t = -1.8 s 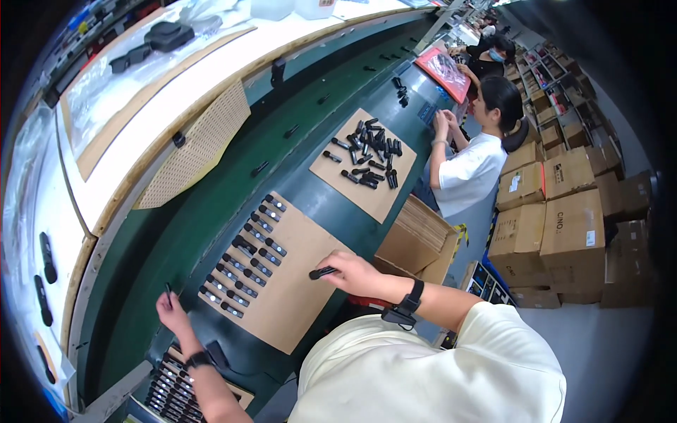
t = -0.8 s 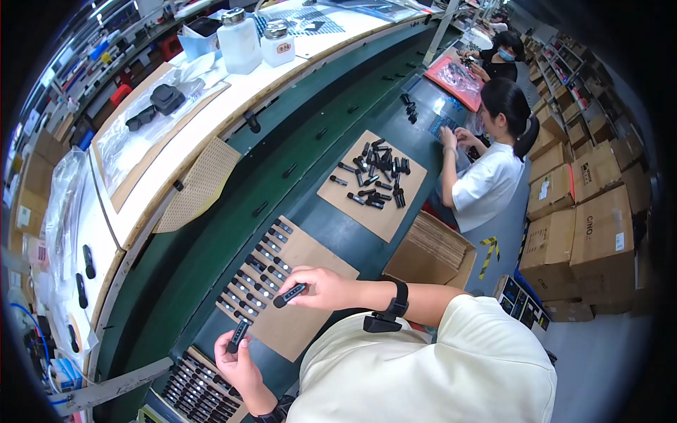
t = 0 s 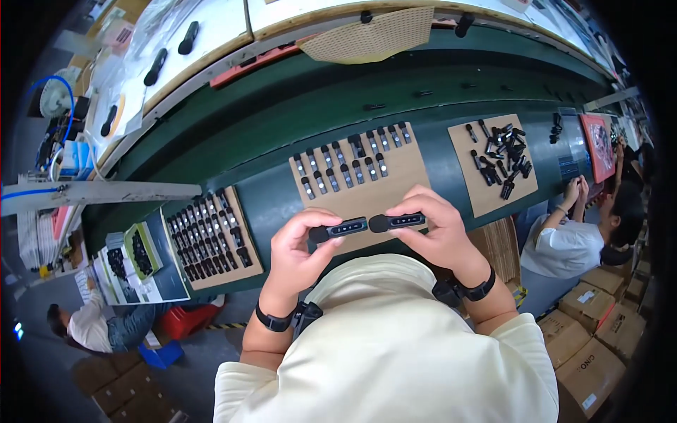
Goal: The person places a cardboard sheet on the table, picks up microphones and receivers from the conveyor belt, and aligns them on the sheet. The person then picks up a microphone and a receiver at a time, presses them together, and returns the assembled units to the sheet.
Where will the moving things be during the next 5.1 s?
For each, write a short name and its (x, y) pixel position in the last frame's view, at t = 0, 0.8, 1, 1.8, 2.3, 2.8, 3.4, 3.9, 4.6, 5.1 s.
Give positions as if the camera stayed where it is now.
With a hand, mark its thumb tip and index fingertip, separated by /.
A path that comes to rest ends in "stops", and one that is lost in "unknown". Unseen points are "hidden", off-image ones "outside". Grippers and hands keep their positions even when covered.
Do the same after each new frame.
small black microphone: (338, 229) (343, 229) (347, 225) (379, 200) (397, 170) (390, 162) stops
small black microphone: (397, 221) (397, 222) (399, 212) (406, 194) (406, 172) (401, 162) stops
small black microphone: (373, 107) (373, 107) (373, 107) (373, 107) (373, 107) (373, 107) (373, 107) (373, 107) (268, 149) (294, 235)
small black microphone: (422, 93) (422, 93) (422, 93) (422, 93) (422, 93) (422, 93) (422, 93) (356, 110) (401, 194) (373, 219)
left hand: (340, 239)/(335, 221) (346, 239)/(345, 223) (347, 233)/(349, 216) (376, 205)/(375, 194) (400, 191)/(402, 183) (398, 184)/(399, 177) (353, 184)/(354, 176) (279, 154)/(278, 147) (284, 165)/(278, 157) (314, 235)/(305, 218)
right hand: (392, 235)/(390, 216) (397, 233)/(394, 217) (404, 223)/(403, 202) (408, 201)/(407, 190) (414, 186)/(413, 178) (410, 180)/(407, 173) (371, 123)/(365, 113) (363, 119)/(361, 110) (400, 206)/(401, 191) (377, 231)/(372, 211)

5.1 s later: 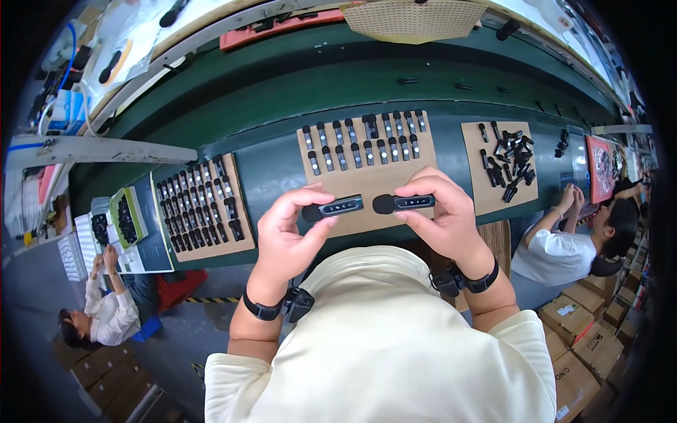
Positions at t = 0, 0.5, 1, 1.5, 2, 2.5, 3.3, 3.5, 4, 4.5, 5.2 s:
small black microphone: (332, 208) (381, 230) (390, 230) (385, 216) (364, 208) (317, 184) stops
small black microphone: (403, 202) (444, 223) (451, 222) (435, 209) (394, 204) (402, 200) (425, 175) (430, 154) (425, 149) (427, 144) (427, 144)
small black microphone: (462, 87) (462, 87) (462, 87) (462, 87) (462, 87) (462, 87) (462, 87) (462, 87) (462, 87) (462, 87) (353, 54)
left hand: (331, 212)/(324, 192) (360, 231)/(363, 214) (369, 230)/(373, 211) (364, 218)/(371, 204) (355, 214)/(360, 197) (323, 201)/(324, 195) (322, 208)/(322, 201) (318, 212)/(318, 203) (310, 213)/(310, 203) (296, 199)/(296, 188) (275, 133)/(272, 121)
right hand: (399, 215)/(399, 193) (420, 226)/(424, 206) (426, 225)/(430, 206) (429, 214)/(431, 197) (392, 210)/(392, 198) (413, 210)/(414, 201) (430, 187)/(432, 178) (434, 168)/(436, 159) (431, 167)/(431, 164) (432, 148)/(430, 141) (378, 95)/(378, 87)

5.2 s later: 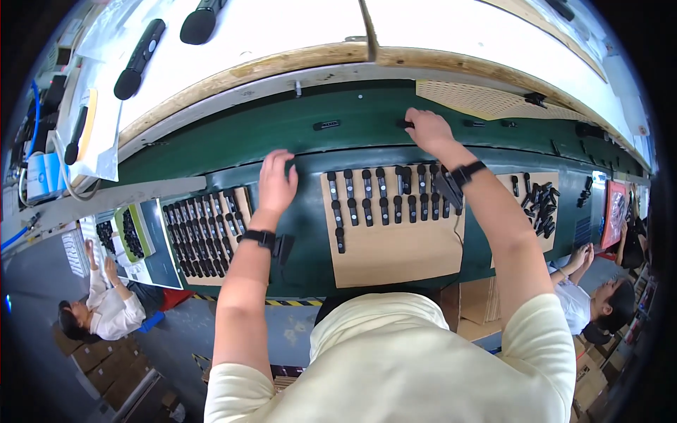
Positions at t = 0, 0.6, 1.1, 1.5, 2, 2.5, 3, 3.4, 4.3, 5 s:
small black microphone: (327, 125) (307, 135) (310, 261) (369, 328) (384, 341) (385, 341) (400, 334) (375, 300) (357, 242) (355, 238)
small black microphone: (406, 124) (455, 248) (417, 301) (433, 365) (445, 365) (443, 365) (422, 353) (396, 294) (372, 241) (371, 238)
left hand: (292, 169)/(290, 157) (309, 141)/(305, 133) (314, 259)/(305, 243) (362, 314)/(363, 303) (378, 325)/(379, 317) (379, 322)/(386, 317) (385, 316)/(393, 310) (369, 290)/(372, 283) (360, 261)/(364, 255) (352, 246)/(354, 241)
right hand: (411, 132)/(412, 122) (450, 251)/(455, 241) (409, 273)/(410, 256) (418, 315)/(424, 305) (425, 322)/(432, 315) (431, 325)/(436, 318) (414, 319)/(419, 317) (395, 285)/(398, 278) (379, 257)/(375, 252) (393, 229)/(389, 219)

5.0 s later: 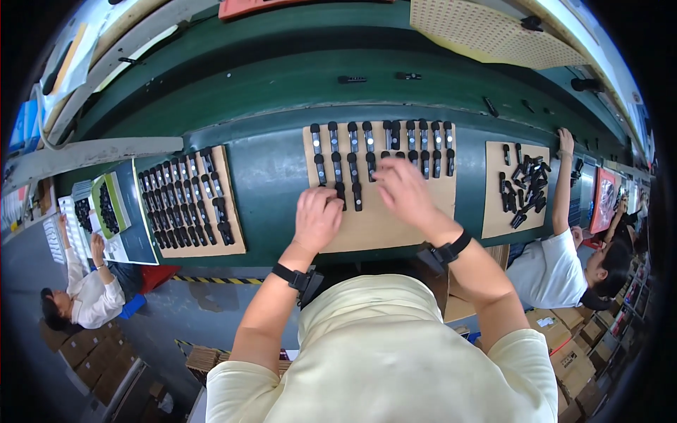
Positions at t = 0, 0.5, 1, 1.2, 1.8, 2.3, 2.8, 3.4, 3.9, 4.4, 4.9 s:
small black microphone: (352, 79) (352, 79) (323, 85) (312, 87) (337, 186) (383, 274) (383, 288) (385, 278) (400, 268) (380, 232) (372, 200)
small black microphone: (408, 76) (397, 77) (405, 101) (408, 116) (441, 198) (455, 274) (455, 289) (462, 286) (431, 283) (411, 229) (387, 199)
left hand: (337, 207)/(339, 201) (283, 131)/(283, 123) (315, 101)/(313, 92) (313, 97)/(311, 88) (333, 194)/(328, 174) (371, 265)/(372, 247) (372, 277)/(374, 265) (375, 271)/(383, 259) (386, 263)/(395, 252) (376, 235)/(378, 225) (372, 220)/(374, 216)
right hand: (381, 188)/(378, 176) (402, 86)/(399, 72) (389, 96)/(393, 85) (406, 130)/(411, 116) (425, 206)/(431, 185) (431, 263)/(439, 245) (432, 274)/(441, 259) (443, 268)/(453, 254) (413, 266)/(418, 258) (406, 232)/(408, 223) (390, 215)/(387, 209)

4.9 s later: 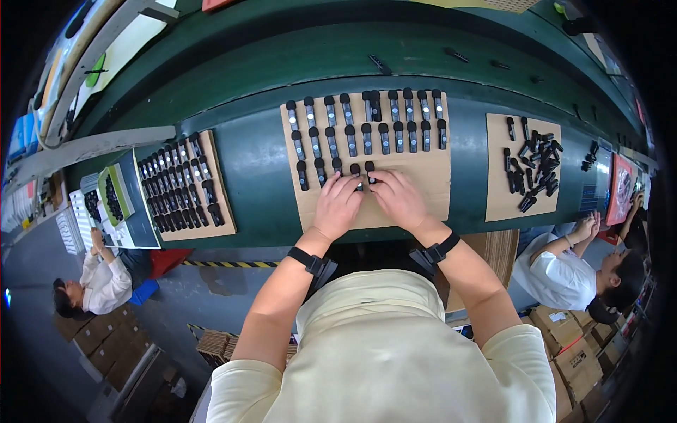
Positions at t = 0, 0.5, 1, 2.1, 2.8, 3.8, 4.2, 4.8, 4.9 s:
small black microphone: (380, 65) (380, 65) (380, 65) (356, 92) (304, 272) (312, 286) (312, 281) (346, 263) (353, 255)
small black microphone: (457, 55) (457, 55) (457, 55) (456, 135) (409, 279) (398, 312) (392, 313) (365, 288) (375, 272)
left hand: (359, 198)/(361, 193) (358, 191)/(360, 185) (332, 121)/(335, 112) (354, 107)/(351, 89) (318, 238)/(317, 215) (323, 254)/(323, 236) (325, 245)/(330, 232) (344, 236)/(353, 224) (350, 234)/(361, 221)
right hand: (378, 192)/(374, 185) (377, 190)/(371, 182) (436, 105)/(435, 88) (445, 152)/(445, 135) (400, 234)/(403, 209) (395, 250)/(396, 234) (401, 247)/(404, 225) (373, 237)/(373, 224) (380, 231)/(382, 217)

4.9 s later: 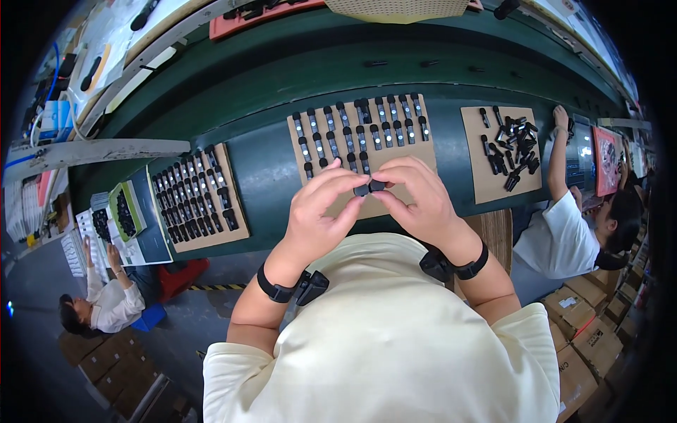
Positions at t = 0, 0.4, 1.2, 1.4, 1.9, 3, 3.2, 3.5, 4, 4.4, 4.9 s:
small black microphone: (361, 189) (380, 175) (379, 163) stops
small black microphone: (378, 186) (401, 169) (392, 163) (391, 159) stops
small black microphone: (376, 63) (376, 63) (376, 63) (376, 63) (376, 63) (347, 72) (353, 92) (355, 135) (331, 210) (318, 218) (340, 207)
small black microphone: (429, 63) (429, 63) (429, 63) (429, 63) (429, 63) (409, 69) (420, 77) (429, 109) (411, 214) (386, 226) (376, 219)
left hand: (356, 198)/(363, 181) (377, 188)/(379, 178) (383, 186)/(386, 178) (382, 184)/(385, 175) (325, 106)/(323, 91) (346, 110)/(343, 98) (347, 141)/(344, 123) (341, 178)/(338, 154) (334, 208)/(329, 188) (335, 207)/(328, 189) (344, 203)/(345, 187)
right hand: (380, 193)/(379, 175) (405, 183)/(406, 173) (396, 185)/(395, 178) (396, 181)/(394, 174) (409, 102)/(405, 88) (412, 120)/(409, 108) (414, 139)/(412, 122) (404, 171)/(401, 147) (391, 201)/(389, 178) (393, 201)/(389, 179) (394, 196)/(392, 177)

